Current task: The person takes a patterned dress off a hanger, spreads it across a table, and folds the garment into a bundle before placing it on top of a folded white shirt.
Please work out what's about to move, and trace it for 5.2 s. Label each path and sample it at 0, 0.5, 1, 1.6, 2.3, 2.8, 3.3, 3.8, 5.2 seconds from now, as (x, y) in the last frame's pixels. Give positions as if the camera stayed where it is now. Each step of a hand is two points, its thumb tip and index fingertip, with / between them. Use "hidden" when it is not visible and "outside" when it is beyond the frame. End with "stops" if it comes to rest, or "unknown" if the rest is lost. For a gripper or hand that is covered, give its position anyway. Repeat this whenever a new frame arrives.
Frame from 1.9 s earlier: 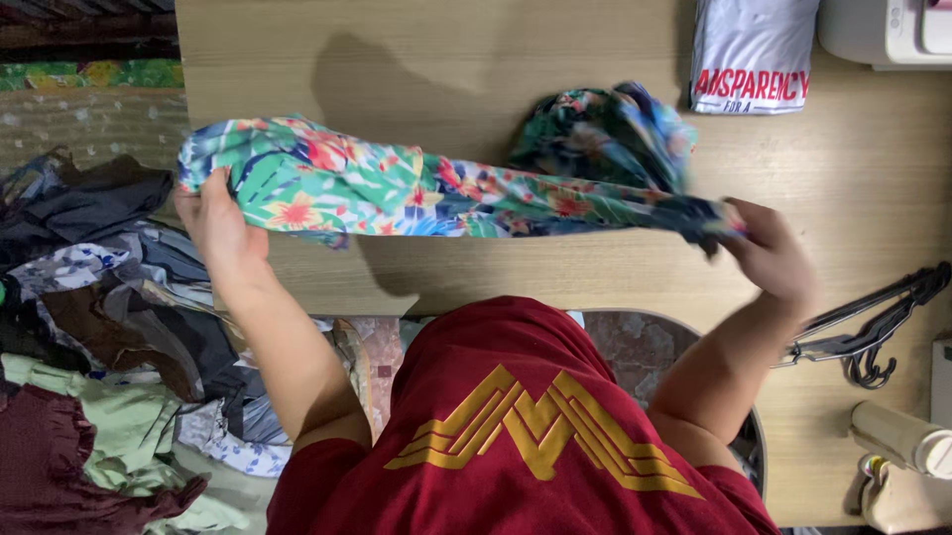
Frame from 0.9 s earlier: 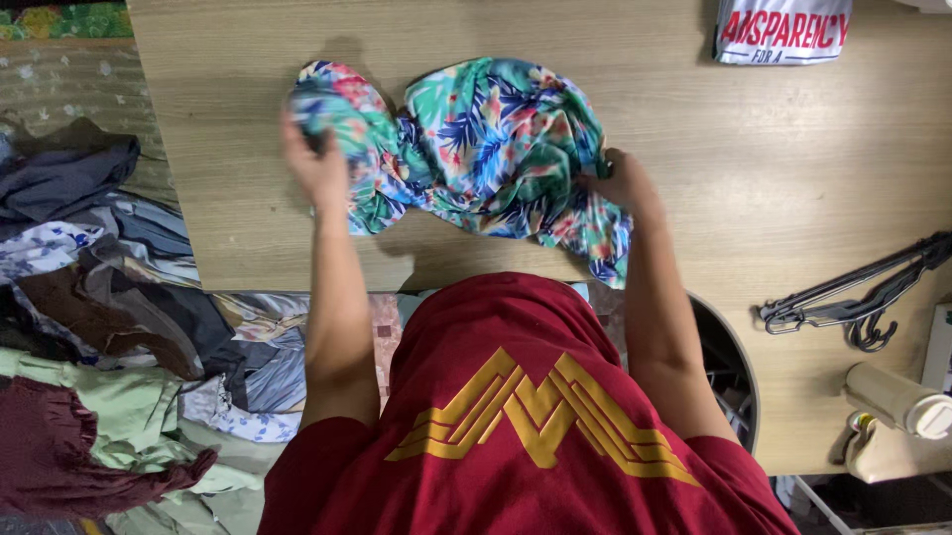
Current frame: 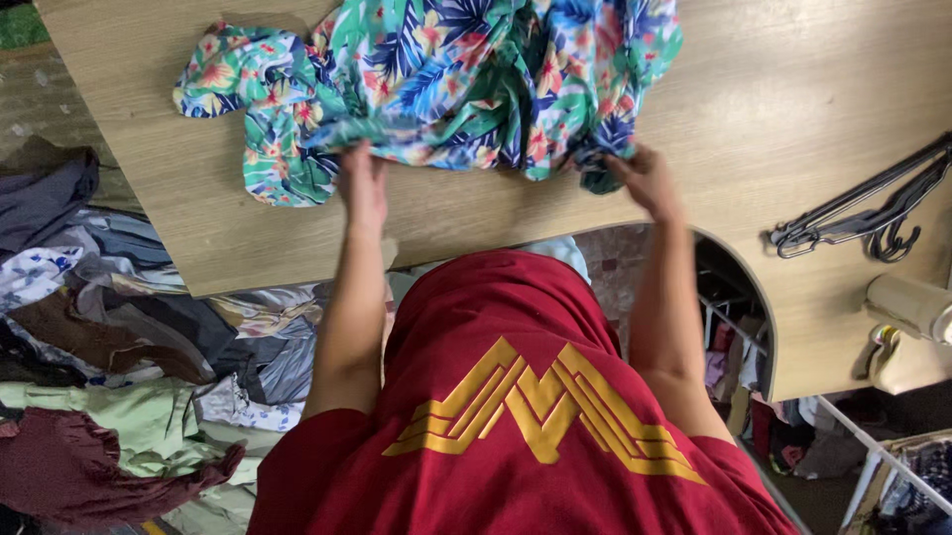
green tropical floral dress: (446, 86) (461, 46) (483, 41) (511, 55) (485, 39) (499, 40) (479, 59) (473, 78) (511, 98)
left hand: (361, 143)/(363, 140) (364, 99)/(341, 75) (410, 65)/(381, 21) (332, 33)/(326, 23) (282, 63)/(274, 47) (266, 69)/(262, 55) (432, 123)/(441, 108) (448, 125)/(420, 94) (417, 186)/(434, 181)
right hand: (610, 160)/(608, 154) (666, 94)/(669, 87) (611, 62)/(629, 68) (774, 22)/(766, 20) (708, 66)/(710, 68) (800, 37)/(785, 40) (681, 63)/(678, 47) (610, 141)/(613, 119) (777, 41)/(756, 25)

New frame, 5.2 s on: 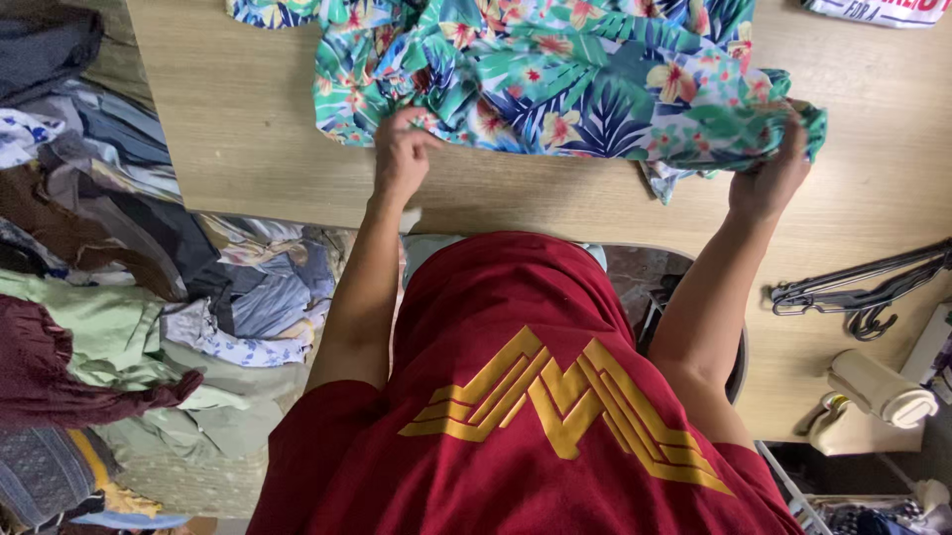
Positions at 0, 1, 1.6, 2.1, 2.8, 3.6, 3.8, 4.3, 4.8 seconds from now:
green tropical floral dress: (543, 86) (527, 48) (542, 37) (494, 25) (497, 28) (503, 43) (511, 17) (500, 62) (500, 70)
left hand: (416, 142)/(436, 144) (378, 88)/(354, 52) (351, 97)/(316, 93) (200, 43)/(218, 49) (420, 84)/(428, 60) outside outside (355, 95)/(362, 76) (396, 127)/(412, 125)
right hand: (799, 123)/(786, 101) (674, 98)/(712, 65) (509, 71)/(509, 63) (448, 102)/(445, 50) (438, 78)/(435, 50) (767, 24)/outside (785, 52)/(812, 24) (621, 119)/(644, 103) (635, 123)/(648, 126)

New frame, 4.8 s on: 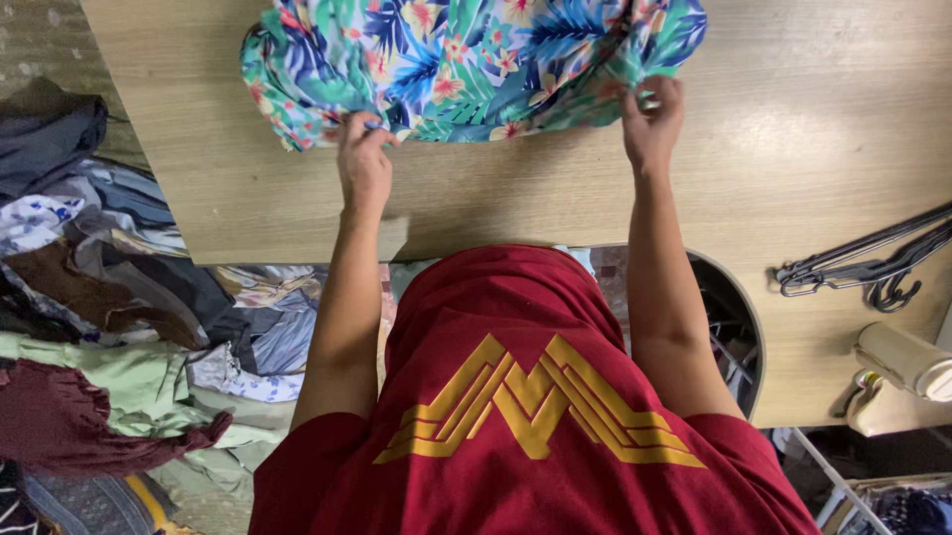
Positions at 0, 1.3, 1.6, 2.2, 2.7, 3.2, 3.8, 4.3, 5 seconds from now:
green tropical floral dress: (469, 67) (499, 49) (551, 18) outside (494, 85) (495, 73) (513, 98) (501, 110) (523, 88)
left hand: (375, 146)/(391, 141) (367, 50)/outside (351, 18)/outside (326, 29)/outside (403, 175)/(399, 149) (484, 82)/(475, 52) (542, 19)/outside outside outside
right hand: (625, 93)/(639, 94) (723, 38)/(723, 61) (797, 62)/(866, 51) (762, 62)/(751, 25) (642, 169)/(656, 147) (634, 145)/(637, 125) (618, 106)/(638, 85) (696, 48)/(692, 40) (704, 54)/(715, 49)

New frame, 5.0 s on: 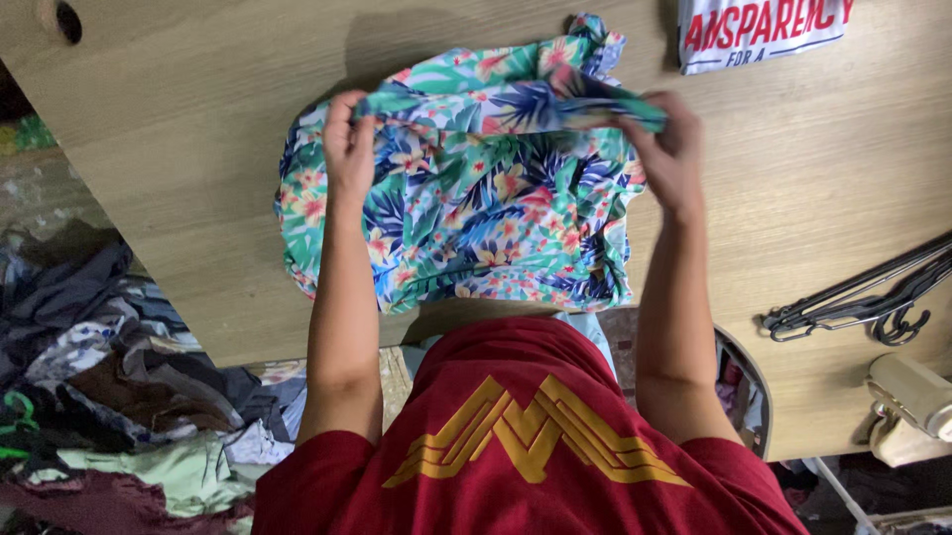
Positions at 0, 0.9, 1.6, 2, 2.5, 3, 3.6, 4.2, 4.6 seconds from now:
green tropical floral dress: (469, 178) (465, 153) (463, 164) (464, 166) (465, 163) (459, 163) (473, 165) (479, 169) (472, 185)
left hand: (373, 116)/(373, 101) (435, 126)/(409, 90) (451, 85)/(464, 68) (470, 102)/(464, 73) (485, 107)/(473, 75) (428, 65)/(404, 31) (482, 116)/(472, 76) (475, 159)/(473, 119) (483, 231)/(466, 191)
right hand: (622, 119)/(633, 112) (599, 95)/(645, 56) (578, 90)/(600, 63) (700, 63)/(708, 70) (634, 114)/(646, 109) unknown

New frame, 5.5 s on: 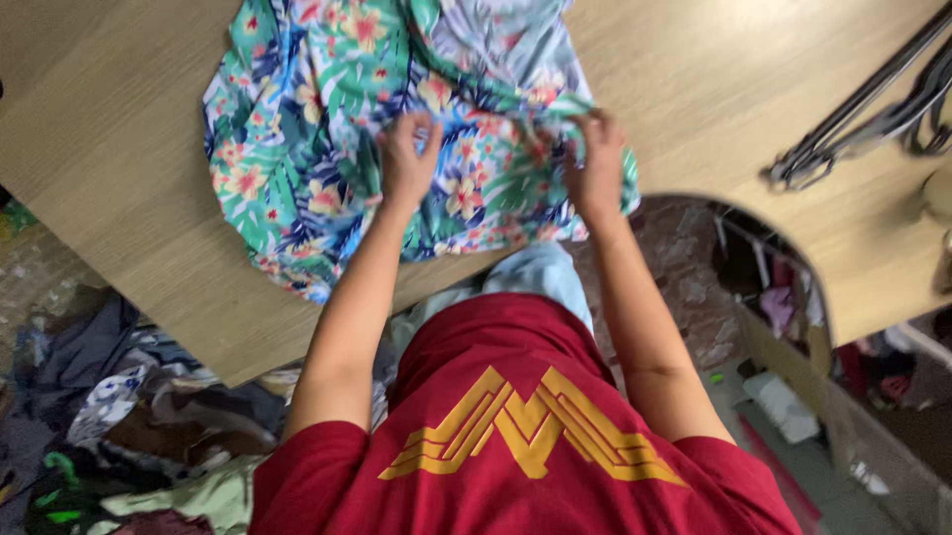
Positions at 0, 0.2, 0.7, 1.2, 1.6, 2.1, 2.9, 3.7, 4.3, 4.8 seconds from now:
green tropical floral dress: (416, 131) (422, 125) (404, 112) (392, 129) (402, 140) (365, 134) (268, 187) (245, 178) (261, 171) (276, 165)
left hand: (441, 130)/(430, 125) (450, 57)/(423, 44) (467, 7)/outside (350, 174)/(325, 156) (339, 195)/(308, 176) (317, 270)/(305, 271) (219, 288)/(209, 284) (211, 278)/(204, 280) (262, 282)/(245, 284) (280, 323)/(271, 320)
right hand: (575, 152)/(579, 116) (540, 127)/(545, 95) (584, 108)/(590, 100) (512, 144)/(509, 120) (489, 150)/(478, 110) (342, 263)/(299, 251) (223, 221)/(194, 218) (199, 211)/(183, 206) (220, 247)/(198, 233) (184, 170)/(181, 170)

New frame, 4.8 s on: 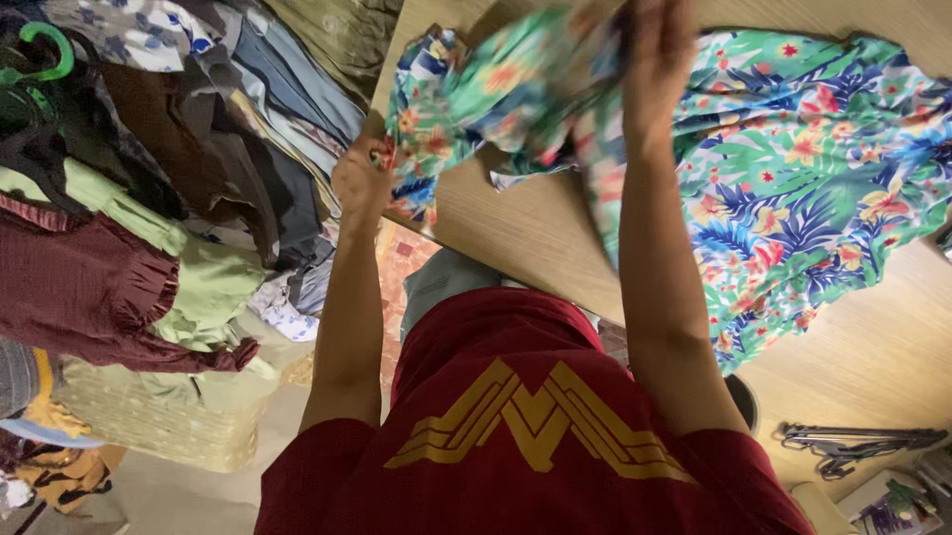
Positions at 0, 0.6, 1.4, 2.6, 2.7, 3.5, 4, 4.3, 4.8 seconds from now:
green tropical floral dress: (684, 160) (669, 162) (679, 185) (658, 168) (652, 169) (693, 189) (694, 196) (710, 207) (712, 189)
left hand: (393, 159)/(383, 144) (473, 135)/(472, 139) (467, 71)/(469, 81) (405, 157)/(388, 142) (389, 150)/(364, 132) (620, 138)/(633, 102) (737, 189)/(772, 152) (752, 175)/(786, 133) (728, 231)/(760, 196)
right hand: (624, 21)/(620, 14) (550, 140)/(561, 121) (560, 172)/(554, 167) (563, 220)/(564, 209) (557, 232)/(555, 217) (837, 195)/(862, 180) (857, 191)/(915, 178) (912, 167)/(934, 163) (784, 281)/(824, 272)

